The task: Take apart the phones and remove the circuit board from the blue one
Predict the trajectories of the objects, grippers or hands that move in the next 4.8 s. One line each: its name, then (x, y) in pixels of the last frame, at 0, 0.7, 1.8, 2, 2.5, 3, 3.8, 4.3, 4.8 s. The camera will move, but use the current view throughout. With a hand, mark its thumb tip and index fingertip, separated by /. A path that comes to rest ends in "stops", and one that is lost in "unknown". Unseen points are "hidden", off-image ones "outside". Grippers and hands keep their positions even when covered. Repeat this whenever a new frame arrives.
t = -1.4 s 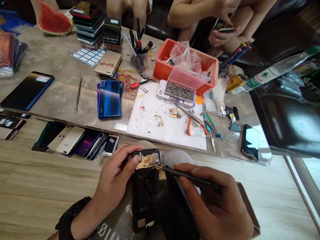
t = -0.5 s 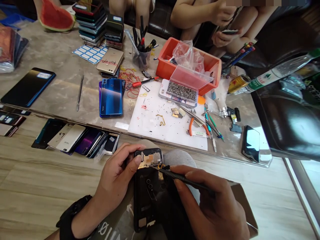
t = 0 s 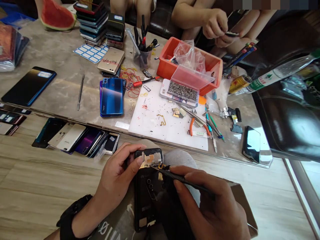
opened black phone body: (146, 189) (147, 190) (145, 192) (146, 192) (145, 193) (144, 191) outside outside outside
cracked black back cover: (169, 206) (169, 206) (169, 206) (169, 206) (169, 206) (169, 206) outside hidden hidden
black precision screwdriver: (183, 180) (163, 171) (160, 173) (166, 174) (202, 133) (181, 128) stops
left hand: (140, 155)/(144, 147) (143, 159)/(148, 149) (137, 156)/(147, 150) (137, 157)/(146, 150) (137, 158)/(145, 151) (137, 157)/(140, 149) (152, 187)/(148, 171) outside/(182, 234) outside
right hand: (182, 180)/(185, 177) (170, 180)/(166, 183) (166, 176)/(161, 171) (167, 173)/(159, 168) (206, 126)/(208, 126) (184, 133)/(180, 131) (191, 218)/(190, 221) outside outside

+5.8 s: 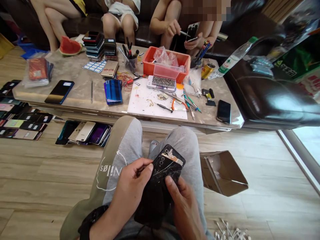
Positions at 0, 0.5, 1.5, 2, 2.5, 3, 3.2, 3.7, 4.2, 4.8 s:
opened black phone body: (156, 183) (153, 194) (151, 197) stops
cracked black back cover: (159, 185) (154, 205) (152, 209) (151, 211) stops
left hand: (153, 163)/(158, 166) (154, 179)/(158, 187) (149, 185)/(154, 188) (148, 185)/(154, 189) (148, 185)/(155, 182) (152, 185)/(157, 190) (152, 186)/(156, 190) (152, 187)/(154, 195) (151, 188)/(155, 194) (152, 188)/(156, 193)
right hand: (165, 176)/(157, 175) (168, 178)/(166, 169) (159, 186)/(156, 187) (157, 187)/(152, 189) (158, 188)/(152, 189) (159, 188)/(155, 187) (160, 189)/(155, 188) (160, 190)/(154, 185) stops

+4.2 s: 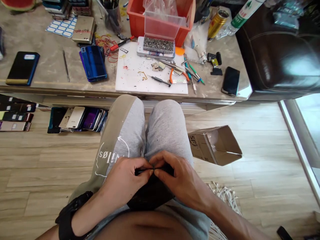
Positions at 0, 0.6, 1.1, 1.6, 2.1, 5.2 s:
opened black phone body: (150, 179) (150, 179) (150, 179) (151, 178) (150, 175) (162, 162)
cracked black back cover: (151, 191) (150, 191) (150, 190) (152, 190) (151, 189) (168, 166)
green-handled pry tool: (192, 73) (192, 73) (192, 73) (192, 73) (192, 73) (200, 67)
left hand: (148, 170)/(153, 174) (149, 170)/(154, 173) (148, 170)/(154, 174) (148, 169)/(154, 173) (144, 174)/(154, 168) (153, 155)/(154, 153)
right hand: (159, 171)/(150, 166) (159, 171)/(152, 166) (159, 172)/(152, 166) (157, 171)/(150, 157) (160, 172)/(155, 169) (202, 72)/(204, 69)

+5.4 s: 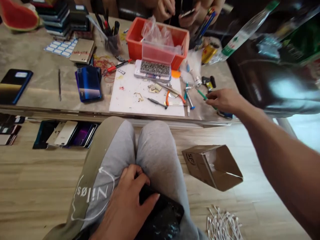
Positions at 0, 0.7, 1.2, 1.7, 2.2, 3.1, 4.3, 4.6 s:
opened black phone body: (153, 210) (151, 213) (152, 218) stops
cracked black back cover: (160, 219) (156, 228) (156, 232) (154, 233) (155, 234) (154, 233) (152, 236) (151, 234)
green-handled pry tool: (204, 96) (200, 186) (197, 196) (200, 214) (191, 201) (202, 222) outside outside
left hand: (151, 192)/(150, 189) (152, 197)/(151, 192) (153, 198)/(151, 195) (152, 197)/(151, 195) (154, 199)/(151, 198) (151, 199)/(150, 197) (153, 201)/(151, 199) (152, 198)/(149, 197)
right hand: (207, 90)/(205, 100) (179, 176)/(173, 177) (169, 196)/(165, 199) (167, 204)/(162, 207) (167, 199)/(163, 203) (169, 208)/(161, 205) (175, 220)/(163, 212) (172, 215)/(162, 209)

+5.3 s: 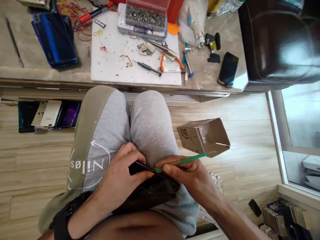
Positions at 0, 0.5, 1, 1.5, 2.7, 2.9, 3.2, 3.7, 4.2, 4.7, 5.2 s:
cracked black back cover: (149, 193) (149, 192) (149, 192) (148, 191) (142, 194) (142, 195) (142, 196) (143, 196) (144, 195) (143, 197) (143, 199)
green-handled pry tool: (185, 161) (183, 157) (181, 156) (195, 161) (155, 160) (156, 163) (160, 163) (158, 163) (182, 137) (202, 172) (196, 182)
left hand: (147, 168)/(145, 166) (147, 167)/(147, 168) (147, 167)/(151, 169) (148, 167)/(151, 169) (145, 164)/(147, 169) (146, 165)/(147, 174) (148, 164)/(151, 169) (150, 164)/(151, 169) (149, 163)/(149, 169) (149, 165)/(149, 173) (150, 166)/(149, 173)
right hand: (161, 166)/(156, 167) (162, 164)/(155, 161) (161, 164)/(154, 162) (165, 162)/(158, 166) (158, 165)/(172, 176) (157, 166)/(169, 177) (160, 169)/(172, 179) (162, 168)/(174, 179) (176, 143)/(173, 155) (172, 167)/(167, 167) (169, 172)/(162, 171)

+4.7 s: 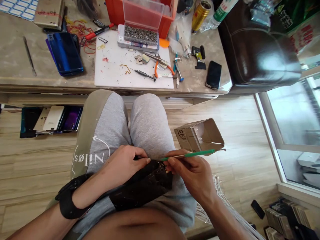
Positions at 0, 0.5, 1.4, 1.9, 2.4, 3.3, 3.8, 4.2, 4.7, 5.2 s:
opened black phone body: (141, 175) (140, 176) (140, 176) (141, 179) (141, 178) (142, 175) (137, 162) (154, 149) stops
cracked black back cover: (143, 186) (143, 188) (142, 188) (143, 188) (142, 187) (141, 198) (147, 181) (166, 152) stops
green-handled pry tool: (191, 155) (187, 163) (187, 155) (174, 79) (162, 68) stops
left hand: (148, 158)/(148, 166) (149, 158)/(148, 166) (149, 159)/(148, 166) (153, 161)/(145, 169) (151, 160)/(142, 170) (145, 161)/(144, 167) (139, 152)/(140, 156) (153, 139)/(152, 141) (151, 137)/(148, 140) (156, 125)/(156, 135)
right hand: (168, 156)/(164, 158) (165, 161)/(160, 161) (167, 156)/(164, 161) (168, 85)/(171, 92) (161, 72)/(158, 76) (166, 196)/(170, 194) (171, 159)/(164, 159) (181, 122)/(176, 126) (175, 124)/(174, 125) (175, 123)/(174, 124)

